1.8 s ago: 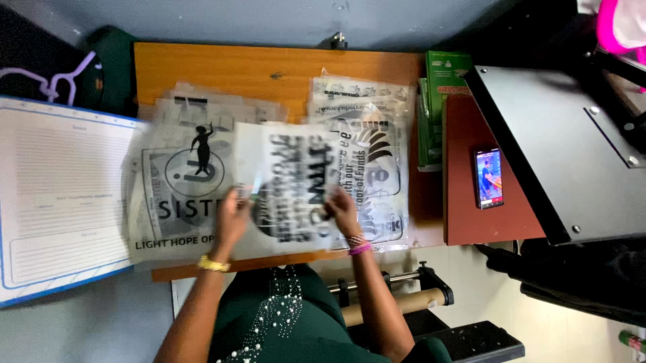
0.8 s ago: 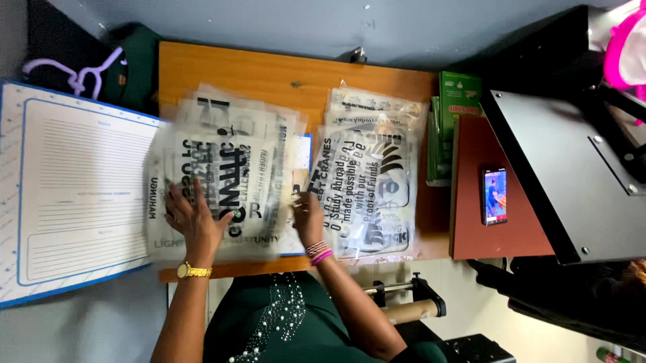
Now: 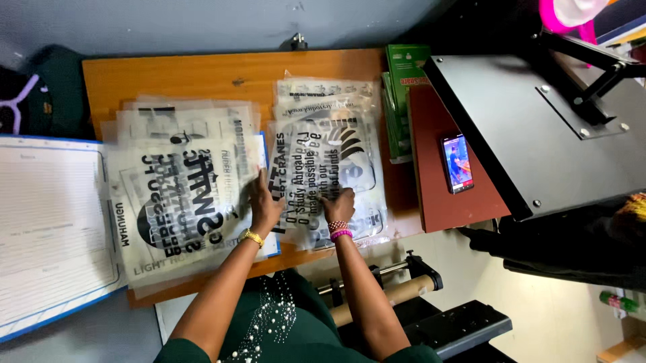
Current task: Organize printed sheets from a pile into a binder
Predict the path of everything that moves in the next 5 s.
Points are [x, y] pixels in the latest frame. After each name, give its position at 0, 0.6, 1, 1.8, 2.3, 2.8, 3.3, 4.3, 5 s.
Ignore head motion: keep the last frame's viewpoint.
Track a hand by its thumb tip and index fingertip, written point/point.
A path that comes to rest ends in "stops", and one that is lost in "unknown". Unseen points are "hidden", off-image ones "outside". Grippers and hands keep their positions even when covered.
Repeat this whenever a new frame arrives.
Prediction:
Study Abroad printed sheet: [311, 182] [316, 189] [315, 190] [314, 184] [300, 183] [187, 199] [185, 203] [158, 194] [162, 195]
stack of translucent printed sheets: [184, 187] [184, 187] [184, 187] [184, 187] [184, 187] [184, 187] [193, 187] [159, 191] [164, 191]
left hand: [283, 197]/[259, 168] [278, 196]/[280, 188] [277, 200]/[279, 193] [287, 197]/[284, 186] [275, 200]/[263, 186] [159, 225]/[134, 214] [167, 226]/[139, 221] [156, 209]/[114, 205] [148, 216]/[101, 213]
right hand: [320, 199]/[342, 193] [346, 203]/[348, 194] [346, 207]/[346, 198] [341, 203]/[344, 195] [328, 198]/[333, 191] [244, 212]/[243, 201] [258, 192]/[274, 186] [215, 210]/[235, 179] [231, 198]/[248, 177]

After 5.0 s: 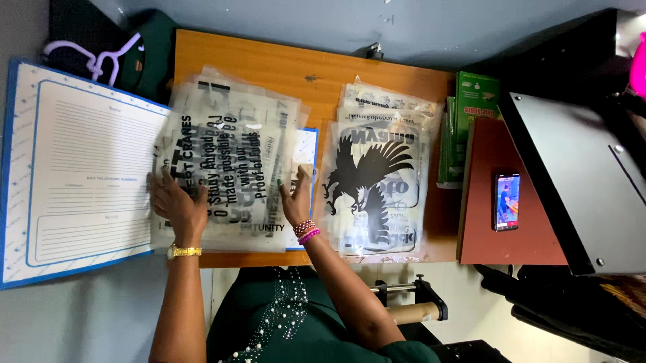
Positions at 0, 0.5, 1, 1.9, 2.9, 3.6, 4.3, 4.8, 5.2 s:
Study Abroad printed sheet: [220, 166] [209, 167] [212, 169] [219, 178] [215, 177] [225, 178] [219, 180] [211, 183] [208, 182]
left hand: [202, 184]/[162, 170] [197, 189]/[180, 165] [200, 193]/[173, 169] [196, 194]/[162, 174] [205, 192]/[175, 170] [180, 187]/[150, 180] [202, 191]/[184, 173] [204, 194]/[170, 174] [208, 195]/[175, 171]
right hand: [280, 184]/[298, 166] [251, 195]/[262, 168] [283, 186]/[305, 171] [281, 209]/[289, 187] [281, 196]/[306, 173] [286, 181]/[287, 177] [267, 186]/[282, 169] [276, 185]/[286, 175] [278, 187]/[287, 181]

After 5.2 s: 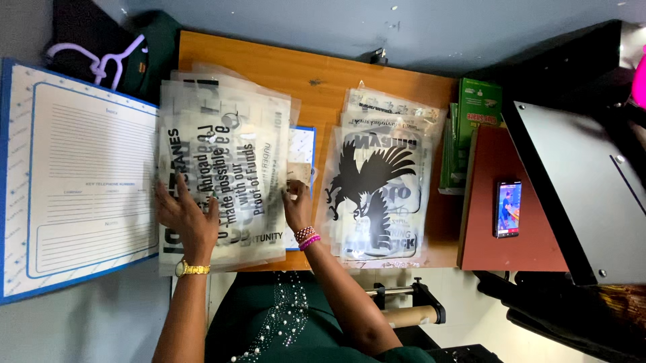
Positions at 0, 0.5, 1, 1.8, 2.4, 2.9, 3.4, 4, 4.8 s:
black eagle printed sheet: [370, 189] [374, 190] [372, 187] [222, 178] [217, 185] [219, 180] [242, 178] [257, 182] [257, 182]
stack of translucent printed sheets: [227, 169] [228, 172] [230, 173] [230, 173] [230, 173] [230, 173] [248, 176] [267, 175] [261, 175]
left hand: [211, 199]/[178, 175] [294, 216]/[285, 188] [322, 209]/[317, 198] [160, 202]/[161, 201] [210, 205]/[176, 187] [328, 216]/[328, 195] [311, 212]/[308, 194] [324, 216]/[324, 197] [369, 222]/[369, 205]
right hand: [280, 191]/[289, 185] [340, 214]/[347, 204] [367, 234]/[379, 224] [363, 223]/[368, 215] [349, 226]/[354, 217] [342, 229]/[371, 211] [344, 233]/[369, 212] [353, 228]/[371, 215] [375, 227]/[378, 222]

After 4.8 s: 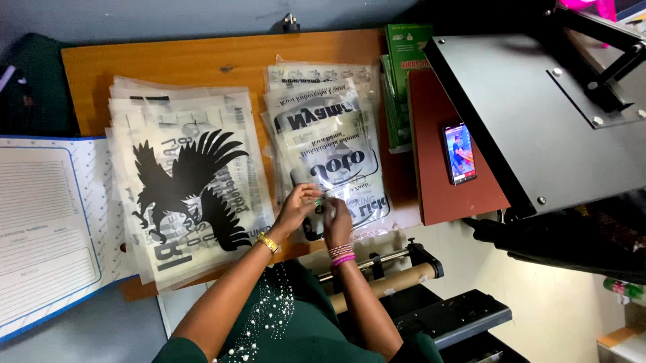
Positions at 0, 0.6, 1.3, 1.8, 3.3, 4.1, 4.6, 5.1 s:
Nyama Joto Dairy Lick printed sheets: [334, 164] [345, 165] [344, 167] [334, 161] [367, 182] [326, 206] [324, 208] [288, 197]
left hand: [317, 203]/[315, 186] [305, 202]/[296, 186] [308, 192]/[307, 184] [311, 193]/[309, 185] [355, 214]/[371, 203] [288, 227]/[286, 217] [294, 234]/[292, 227] [261, 220]/[255, 213]
right hand: [327, 206]/[329, 201] [328, 201]/[329, 197] [333, 199]/[333, 193] [331, 196]/[330, 195] [379, 201]/[378, 190] [363, 226]/[360, 220] [354, 225]/[359, 218] [328, 216]/[325, 204]

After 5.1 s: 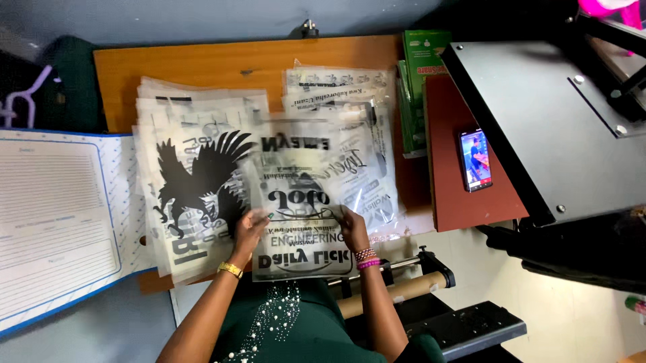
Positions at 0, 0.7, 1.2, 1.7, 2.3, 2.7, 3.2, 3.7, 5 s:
Nyama Joto Dairy Lick printed sheets: [300, 197] [208, 189] [224, 183] [218, 183] stops
bunch of small logo sheets (Eaglecrest Academy, TB Ishipoa): [355, 166] [355, 166] [355, 166] [355, 166] [355, 166] [342, 169] [361, 163] [353, 189] [356, 175]
left hand: [273, 219]/[267, 211] [179, 220]/[146, 193] [228, 232]/[204, 207] [236, 235]/[211, 213] [250, 233]/[233, 212] [310, 231]/[303, 207] [329, 234]/[323, 211] [346, 214]/[324, 197] [323, 210]/[321, 198]
right hand: [339, 217]/[336, 205] [263, 202]/[266, 187] [270, 201]/[277, 178] [271, 204]/[274, 174] [289, 195]/[299, 175] [320, 204]/[344, 182] [359, 200]/[365, 195] [358, 204]/[349, 202] [331, 210]/[338, 199]

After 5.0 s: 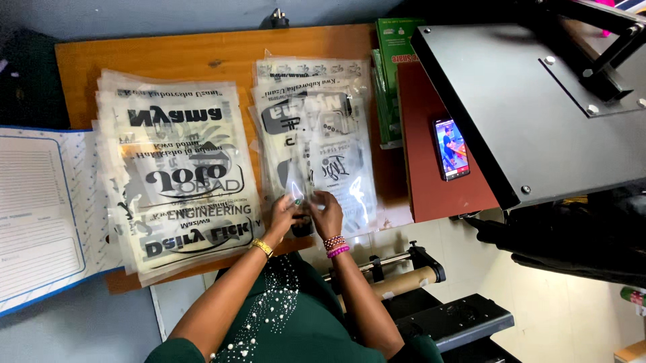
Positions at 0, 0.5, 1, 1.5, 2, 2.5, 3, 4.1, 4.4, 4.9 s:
bunch of small logo sheets (Eaglecrest Academy, TB Ishipoa): [328, 166] [328, 189] [318, 203] [289, 186] [310, 177] [314, 183] [317, 182] [240, 177] [189, 188] [193, 186]
left hand: [298, 204]/[297, 192] [296, 183]/[289, 180] [277, 195]/[267, 189] [245, 188]/[240, 189] [222, 180]/[220, 173] [311, 220]/[317, 215] [323, 226]/[326, 222] [207, 204]/[183, 183] [156, 206]/[103, 181] [201, 215]/[185, 193]
right hand: [307, 203]/[314, 192] [339, 208]/[338, 207] [360, 214]/[358, 203] [340, 202]/[341, 200] [358, 202]/[357, 197] [351, 202]/[350, 195] [357, 202]/[358, 194] [283, 184]/[281, 170] [233, 191]/[243, 159] [227, 197]/[236, 167]

